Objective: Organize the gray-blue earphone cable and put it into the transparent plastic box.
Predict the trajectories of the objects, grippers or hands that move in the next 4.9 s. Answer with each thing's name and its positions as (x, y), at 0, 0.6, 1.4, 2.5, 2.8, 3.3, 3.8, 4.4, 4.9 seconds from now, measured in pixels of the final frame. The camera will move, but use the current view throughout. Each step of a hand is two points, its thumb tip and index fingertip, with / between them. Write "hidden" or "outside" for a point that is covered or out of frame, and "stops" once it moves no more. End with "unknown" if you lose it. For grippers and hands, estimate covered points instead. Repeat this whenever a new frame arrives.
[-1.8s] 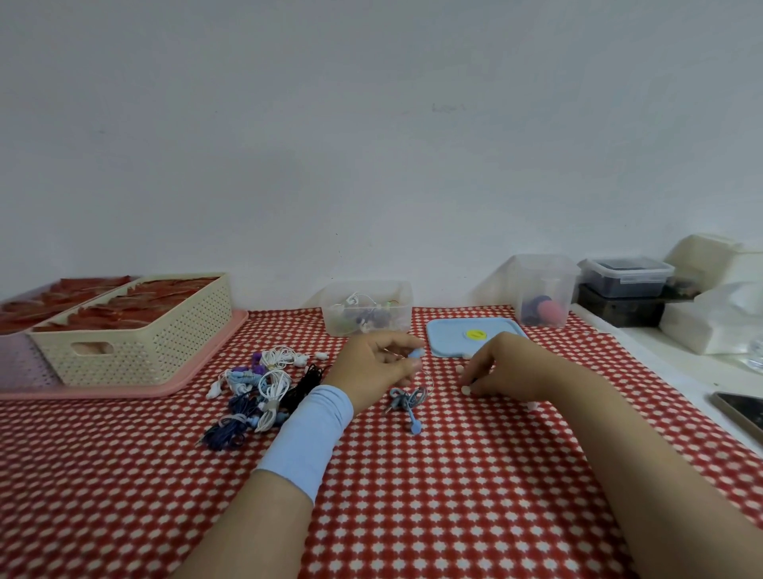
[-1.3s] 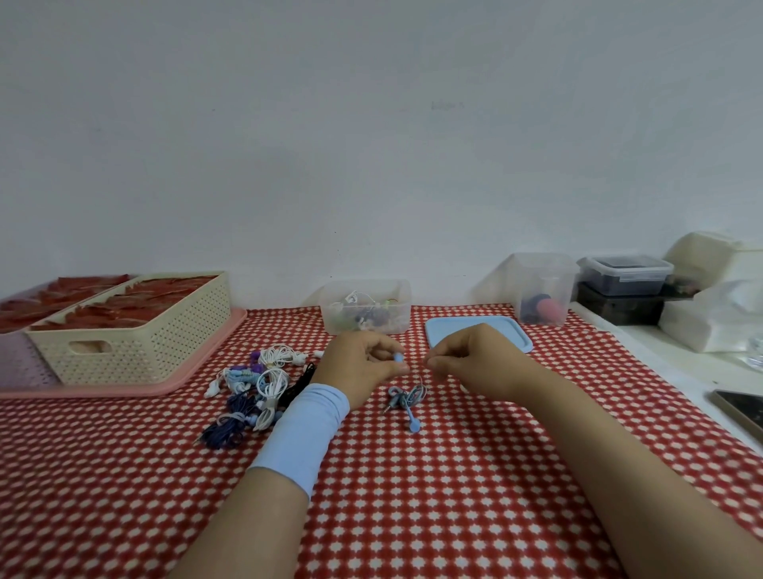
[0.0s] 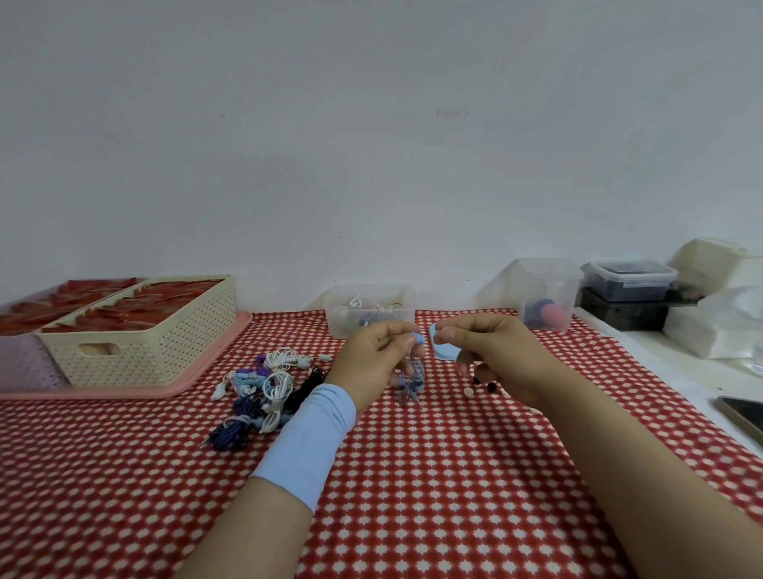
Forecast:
gray-blue earphone cable: (412, 377) (427, 384) (433, 394) (424, 400) (425, 399) (430, 387) (425, 382) (431, 390) (436, 384)
translucent white ear tip: (434, 333) (433, 346) hidden (432, 353) (433, 352) (427, 344) (431, 341) stops
left hand: (410, 336)/(423, 330) (418, 343)/(433, 345) (423, 347)/(438, 352) (421, 351)/(432, 356) (424, 351)/(436, 354) (418, 343)/(433, 347) (417, 336)/(426, 341) (424, 338)/(435, 341) (423, 337)/(433, 337)
right hand: (443, 331)/(435, 331) (435, 345)/(423, 343) (435, 348)/(426, 346) (438, 351)/(425, 354) (437, 352)/(426, 356) (433, 346)/(424, 342) (427, 338)/(426, 343) (440, 337)/(423, 343) (438, 331)/(426, 330)

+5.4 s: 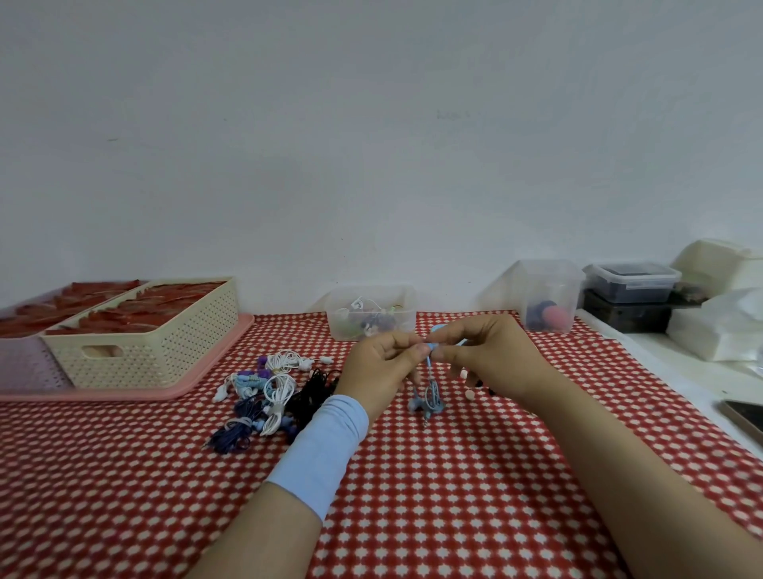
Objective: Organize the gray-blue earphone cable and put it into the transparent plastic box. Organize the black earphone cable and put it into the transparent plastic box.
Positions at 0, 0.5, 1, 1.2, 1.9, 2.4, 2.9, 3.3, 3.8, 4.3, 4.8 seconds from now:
gray-blue earphone cable: (429, 395) (424, 400) (425, 407) (425, 411) (397, 388) (390, 287) (391, 305) stops
black earphone cable: (315, 389) (315, 389) (315, 389) (315, 389) (315, 389) (315, 389) (315, 389) (315, 389) (315, 389) (314, 374) (328, 328)
translucent white ear tip: (433, 346) (436, 350) (437, 355) (432, 361) (393, 358) hidden hidden hidden hidden hidden hidden
left hand: (424, 345)/(430, 342) (424, 348)/(438, 347) (425, 354)/(439, 353) (423, 359)/(433, 356) (393, 355)/(395, 351) (365, 281)/(366, 278) (361, 288)/(366, 284) (363, 288)/(367, 283) (325, 355)/(331, 356) (292, 367)/(320, 356) (328, 344)/(337, 320)
right hand: (433, 351)/(428, 343) (440, 348)/(426, 346) (439, 357)/(426, 355) (434, 361)/(424, 361) (403, 406)/(402, 389) (400, 295)/(403, 290) (386, 291)/(390, 278) (387, 275)/(382, 279) (353, 349)/(335, 350) (335, 353)/(329, 356) (360, 328)/(362, 334)

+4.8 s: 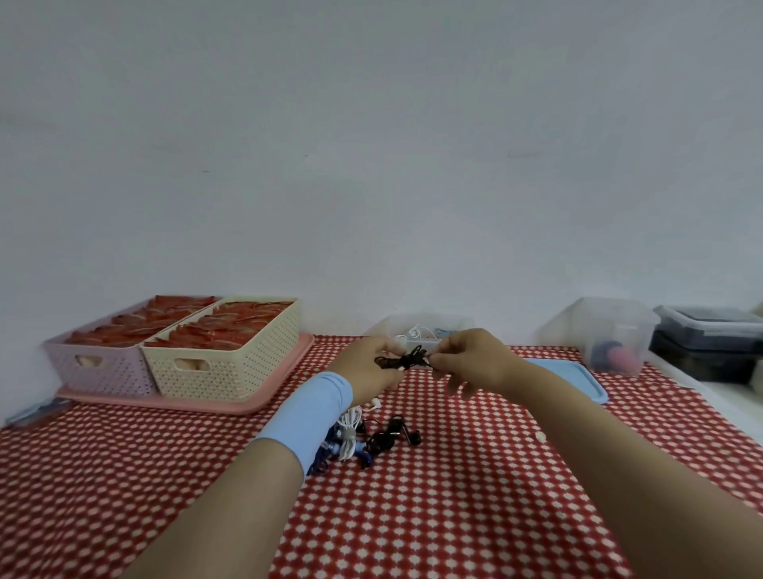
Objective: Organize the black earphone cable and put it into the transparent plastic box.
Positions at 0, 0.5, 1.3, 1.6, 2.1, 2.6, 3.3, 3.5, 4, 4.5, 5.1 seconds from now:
black earphone cable: (404, 359) (474, 410) (492, 419) (492, 431) (499, 438) (501, 438) stops
black ear tip: (566, 435) (566, 435) hidden hidden (510, 380) (511, 386) (514, 388) (515, 390) (507, 386) (511, 385) (514, 392)
left hand: (401, 374)/(409, 350) (462, 416)/(467, 403) (499, 385)/(508, 378) (501, 383)/(507, 374) (497, 376)/(515, 376) (502, 387)/(518, 380) (506, 390)/(521, 386) (507, 393)/(522, 388) (501, 388)/(515, 393) (497, 388)/(508, 389) (502, 394)/(512, 390)
right hand: (432, 360)/(433, 366) (525, 406)/(518, 410) (525, 391)/(524, 393) (521, 388)/(520, 395) (516, 376)/(504, 379) (518, 383)/(501, 383) (519, 386)/(501, 385) (521, 390)/(504, 391) (514, 385)/(507, 378) (520, 385)/(509, 380) (518, 391)/(510, 389)

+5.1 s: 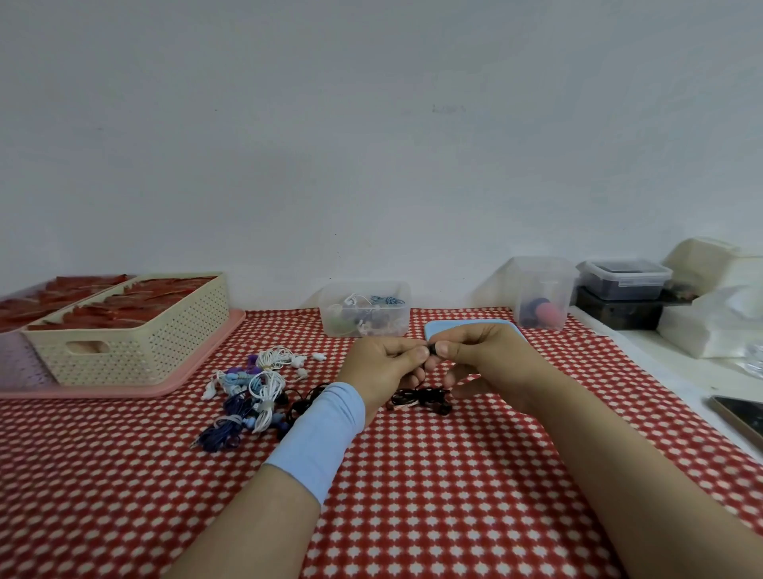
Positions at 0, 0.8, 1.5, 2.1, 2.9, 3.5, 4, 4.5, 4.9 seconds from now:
black ear tip: (433, 349) (430, 346) (428, 344) (435, 351) (431, 341) (433, 348) (433, 348) (423, 346) (411, 352)
left hand: (422, 352)/(432, 347) (421, 345)/(431, 340) (418, 347)/(427, 335) (426, 355)/(433, 345) (424, 345)/(429, 341) (425, 351)/(434, 347) (425, 351)/(436, 349) (421, 357)/(424, 334) (416, 365)/(416, 348)
right hand: (436, 347)/(428, 346) (436, 340)/(434, 343) (432, 347)/(425, 355) (437, 356)/(431, 362) (433, 348)/(428, 336) (437, 340)/(423, 345) (436, 346)/(424, 347) (481, 375)/(473, 375) (468, 360)/(460, 364)

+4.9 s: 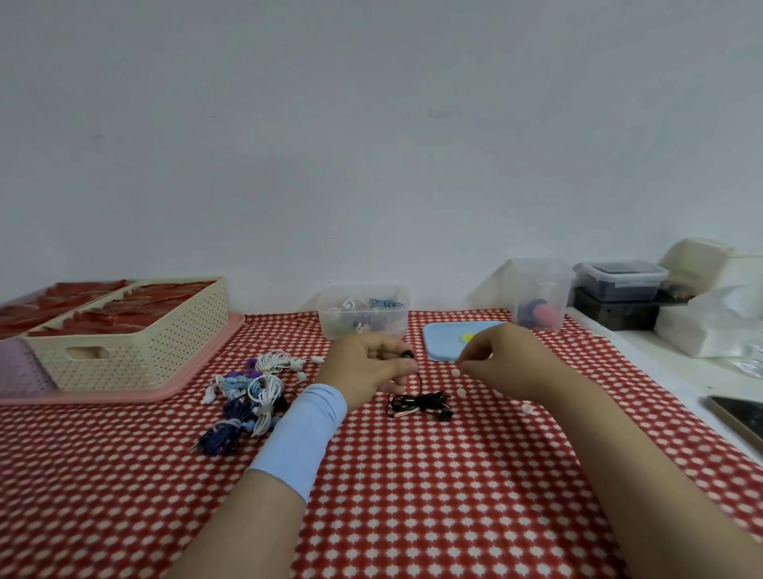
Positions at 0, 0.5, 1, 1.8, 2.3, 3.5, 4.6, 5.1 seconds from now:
black earphone cable: (420, 402) (419, 404) (433, 405) (420, 386) (421, 388) (424, 390) (426, 399) (412, 394)
black ear tip: hidden hidden hidden (437, 340) (433, 343) (427, 342) (428, 355) (425, 348)
left hand: (414, 367)/(414, 351) (391, 367)/(397, 363) (455, 416)/(456, 401) (419, 343)/(432, 337) (419, 342)/(435, 339) (418, 342)/(432, 338) (417, 341)/(427, 351) (416, 343)/(426, 348)
right hand: (466, 363)/(458, 366) (441, 367)/(434, 365) (443, 363)/(440, 359) (440, 340)/(432, 336) (437, 344)/(424, 345) (432, 342)/(425, 340) (433, 356)/(433, 357) (431, 350)/(425, 341)

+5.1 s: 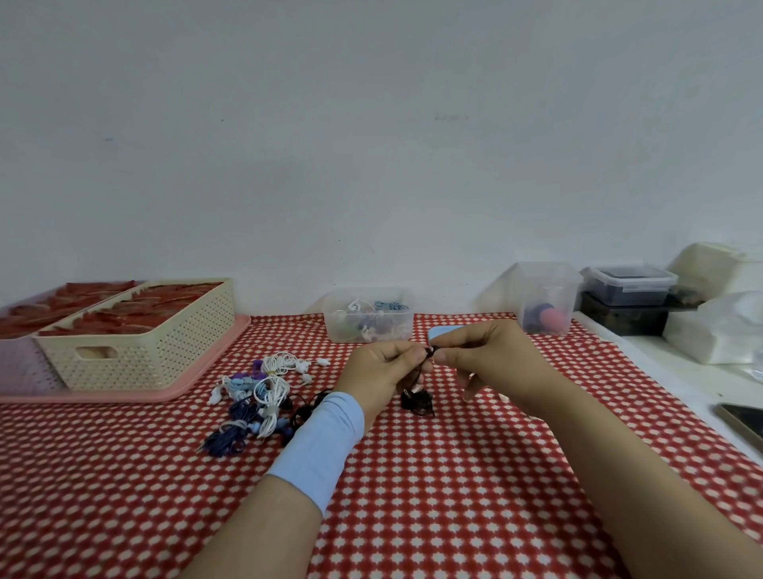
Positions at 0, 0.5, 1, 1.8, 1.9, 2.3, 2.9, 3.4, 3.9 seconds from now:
black ear tip: (430, 351) (429, 349) (434, 354) (432, 339) (432, 334) (435, 342) stops
left hand: (421, 346)/(432, 351) (418, 344)/(431, 346) (426, 350)/(437, 353) (425, 340)/(437, 338) (425, 336)/(436, 332) (427, 343)/(434, 336) (422, 344)/(430, 342) (426, 346)/(437, 350) (428, 344)/(440, 349)
right hand: (437, 354)/(431, 345) (438, 347)/(425, 347) (437, 354)/(427, 357) (439, 335)/(434, 334) (440, 329)/(432, 333) (435, 338)/(432, 358) (434, 350)/(427, 341) (436, 349)/(427, 339) (443, 335)/(427, 333)

